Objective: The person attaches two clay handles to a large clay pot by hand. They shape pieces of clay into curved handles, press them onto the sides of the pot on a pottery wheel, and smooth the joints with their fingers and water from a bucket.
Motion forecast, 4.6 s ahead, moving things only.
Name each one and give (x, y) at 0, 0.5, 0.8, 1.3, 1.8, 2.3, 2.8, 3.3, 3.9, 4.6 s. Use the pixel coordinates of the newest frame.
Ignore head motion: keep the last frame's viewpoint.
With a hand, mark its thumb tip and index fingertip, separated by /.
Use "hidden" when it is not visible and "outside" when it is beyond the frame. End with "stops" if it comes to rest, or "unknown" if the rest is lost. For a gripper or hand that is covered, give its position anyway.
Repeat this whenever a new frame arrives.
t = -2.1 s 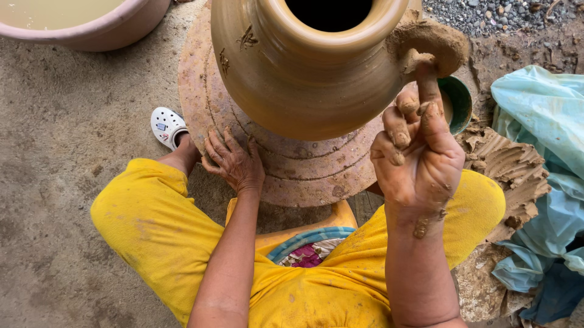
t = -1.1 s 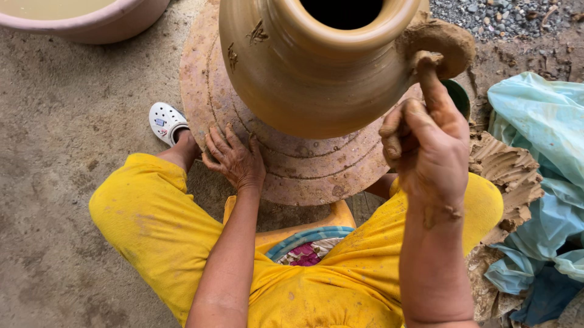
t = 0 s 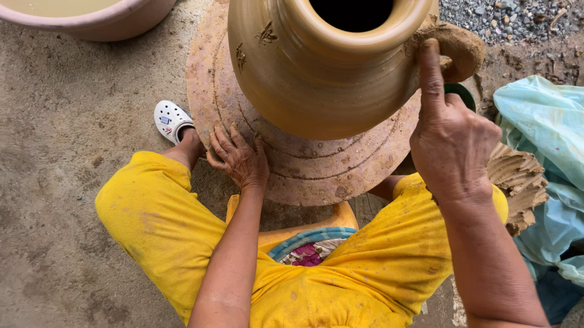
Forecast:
right hand: (431, 97)/(440, 51) (466, 80)/(480, 47) (423, 70)/(449, 27) (400, 104)/(398, 72) (500, 87)/(543, 62) (435, 52)/(437, 26) (437, 109)/(472, 74) (427, 111)/(473, 93) (429, 128)/(428, 93) (397, 137)/(415, 105)

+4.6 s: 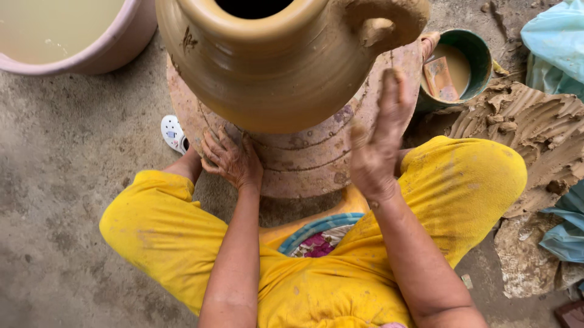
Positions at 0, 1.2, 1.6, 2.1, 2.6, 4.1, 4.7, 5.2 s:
large clay pot: (266, 55) (267, 63) (280, 57) (285, 31) (313, 18) (242, 49) stops
round pottery wheel: (292, 138) (306, 140) (283, 146) (266, 133) (272, 130) (129, 253) stops
thick clay coil for a handle: hidden hidden hidden (124, 53) (124, 53) (281, 322) outside (308, 151)
left hand: (246, 138)/(218, 131) (318, 168)/(300, 147) (309, 190)/(301, 178) (210, 123)/(184, 106) (227, 67)/(207, 39) (308, 262)/(321, 228) (287, 246)/(227, 213) (244, 178)/(186, 165)
right hand: (352, 117)/(374, 74) (523, 134)/(532, 110) (333, 152)/(339, 123) (344, 111)/(366, 77) (343, 120)/(357, 96) (355, 267)/(330, 209) (379, 259)/(409, 239) (343, 146)/(386, 132)

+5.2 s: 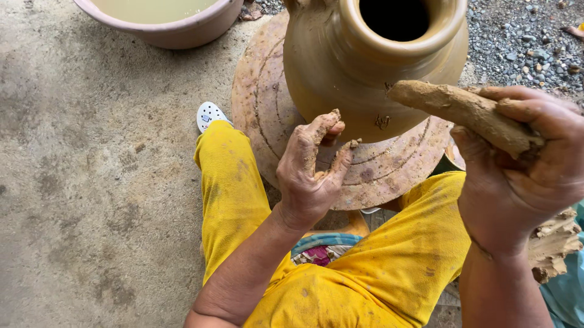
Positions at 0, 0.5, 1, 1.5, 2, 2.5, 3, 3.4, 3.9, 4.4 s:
thick clay coil for a handle: (465, 111) (421, 107) (409, 108) (408, 102) (409, 98) (412, 94) (411, 107) (415, 106) (415, 88) (403, 66)
left hand: (349, 148)/(331, 117) (367, 127)/(355, 99) (396, 114)/(375, 73) (393, 113)/(366, 79) (392, 109)/(376, 73) (389, 107)/(371, 74) (401, 119)/(395, 79) (399, 113)/(406, 79) (403, 115)/(400, 63) (400, 99)/(427, 53)
right hand: (463, 128)/(507, 119) (413, 124)/(458, 113) (397, 113)/(418, 95) (395, 114)/(422, 89) (386, 108)/(417, 82) (398, 109)/(430, 82) (454, 103)/(492, 65) (388, 146)/(392, 108) (382, 149)/(424, 107) (392, 150)/(404, 122)

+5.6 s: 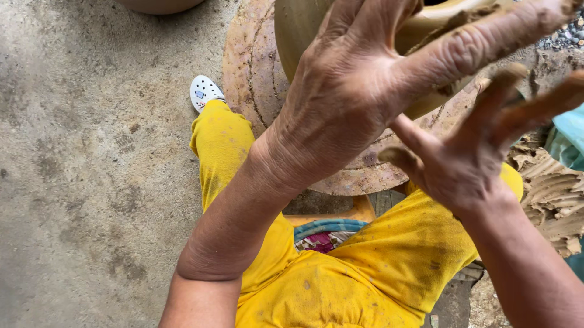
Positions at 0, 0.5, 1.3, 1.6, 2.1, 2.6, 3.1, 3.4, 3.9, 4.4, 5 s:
thick clay coil for a handle: (456, 27) (461, 76) (478, 109) (476, 122) (462, 121) (418, 121) (410, 138) (404, 135) (400, 135) (399, 130) (426, 140)
left hand: (472, 118)/outside (379, 156)/(336, 26) (406, 156)/(374, 76) (410, 154)/(382, 70) (402, 149)/(387, 69) (413, 133)/(417, 115) (403, 157)/(409, 153) (404, 155)/(403, 150) (399, 156)/(395, 149) (397, 153)/(397, 140) (388, 159)/(385, 77)
right hand: (397, 153)/(429, 97) (468, 142)/(506, 92) (487, 161)/(516, 139) (489, 159)/(523, 136) (476, 159)/(510, 140) (501, 144)/(487, 131) (416, 157)/(419, 104) (442, 165)/(437, 110) (423, 149)/(414, 99) (401, 149)/(413, 93) (413, 184)/(462, 164)

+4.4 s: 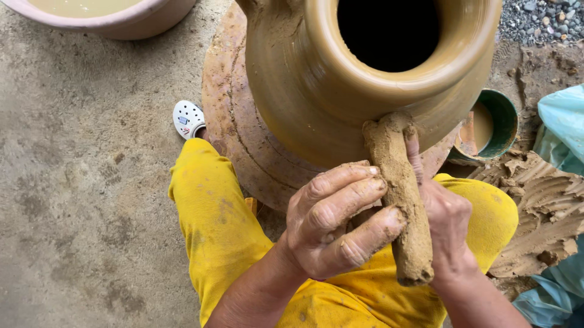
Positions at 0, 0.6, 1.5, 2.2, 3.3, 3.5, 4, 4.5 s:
large clay pot: (370, 75) (370, 75) (370, 75) (370, 75) (383, 77) (373, 80) (369, 79) (358, 78)
round pottery wheel: (287, 153) (287, 153) (287, 153) (287, 153) (321, 149) (315, 150) (319, 150) (319, 153)
thick clay coil for a handle: (401, 196) (432, 199) (439, 192) (412, 179) (438, 133) (448, 126) (467, 117) (473, 111)
left hand: (400, 218)/(400, 215) (388, 213)/(383, 124) (376, 206)/(370, 118) (369, 189)/(347, 124) (307, 163)/(279, 145) (281, 139)/(246, 129) (270, 137)/(236, 129) (257, 131)/(225, 119)
right hand: (400, 183)/(414, 129) (417, 246)/(476, 241) (436, 247)/(492, 232) (424, 258)/(468, 232) (403, 176)/(435, 168) (411, 160)/(442, 158) (439, 145)/(482, 140) (454, 138)/(497, 120)

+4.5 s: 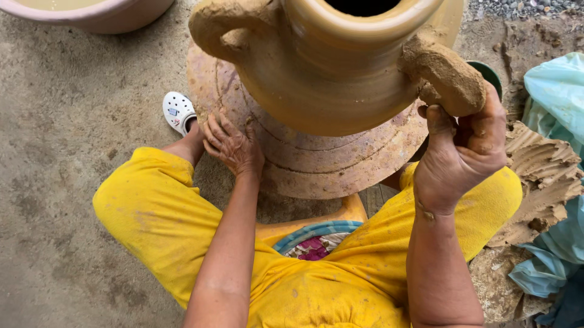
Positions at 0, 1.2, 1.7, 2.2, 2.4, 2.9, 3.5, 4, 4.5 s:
large clay pot: (339, 56) (333, 52) (333, 52) (333, 52) (333, 52) (333, 52) (333, 52) (333, 52) (323, 59)
thick clay coil for a handle: (451, 77) (458, 51) (454, 50) (456, 51) (456, 49) (451, 54) (451, 54) (446, 58) (435, 71)
left hand: (250, 122)/(218, 113) (261, 124)/(231, 118) (261, 125)/(229, 118) (261, 124)/(232, 116) (261, 123)/(232, 115) (258, 123)/(229, 114) (259, 121)/(229, 112) (258, 121)/(228, 113) (254, 116)/(226, 106)
right hand: (434, 105)/(474, 82) (455, 73)/(501, 52) (423, 82)/(493, 64) (410, 110)/(451, 73) (408, 110)/(453, 66) (383, 138)/(415, 89) (411, 133)/(427, 100) (387, 130)/(422, 95) (432, 136)/(450, 99)

